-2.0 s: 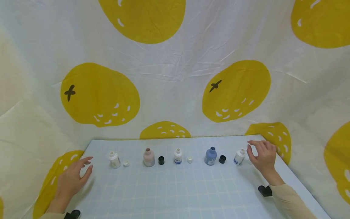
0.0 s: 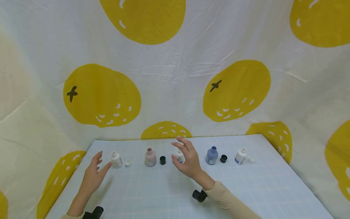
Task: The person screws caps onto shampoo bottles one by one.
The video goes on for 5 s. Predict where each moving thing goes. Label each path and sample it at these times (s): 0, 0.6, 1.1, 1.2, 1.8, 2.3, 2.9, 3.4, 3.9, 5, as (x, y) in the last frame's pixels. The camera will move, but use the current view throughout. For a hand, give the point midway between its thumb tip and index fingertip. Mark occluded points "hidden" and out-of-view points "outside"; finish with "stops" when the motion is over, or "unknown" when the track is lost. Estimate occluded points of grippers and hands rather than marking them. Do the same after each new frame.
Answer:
left hand: (103, 159) (102, 159) (104, 159) (105, 159) (110, 158) (112, 158) (112, 160) stops
right hand: (171, 150) (157, 151) (147, 154) (144, 154) (130, 158) (127, 159) (127, 161) (126, 162) (125, 163) (124, 166)

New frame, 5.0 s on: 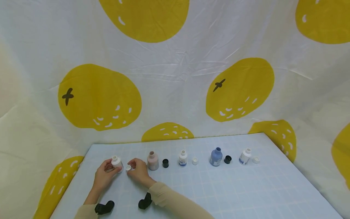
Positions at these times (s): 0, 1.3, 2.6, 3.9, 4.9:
white bottle cap: (129, 167) (131, 166) (124, 160) (122, 157) (124, 157)
right hand: (126, 170) (127, 169) (121, 161) (120, 159) (120, 158)

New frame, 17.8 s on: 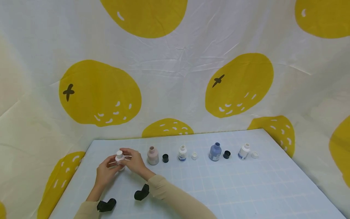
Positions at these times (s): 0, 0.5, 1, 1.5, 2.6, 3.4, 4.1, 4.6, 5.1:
left hand: (118, 161) (115, 162) (115, 161) (109, 159) (141, 160) (147, 158) (149, 157) stops
right hand: (117, 156) (116, 158) (118, 158) (122, 159) (152, 157) (159, 155) (161, 154) stops

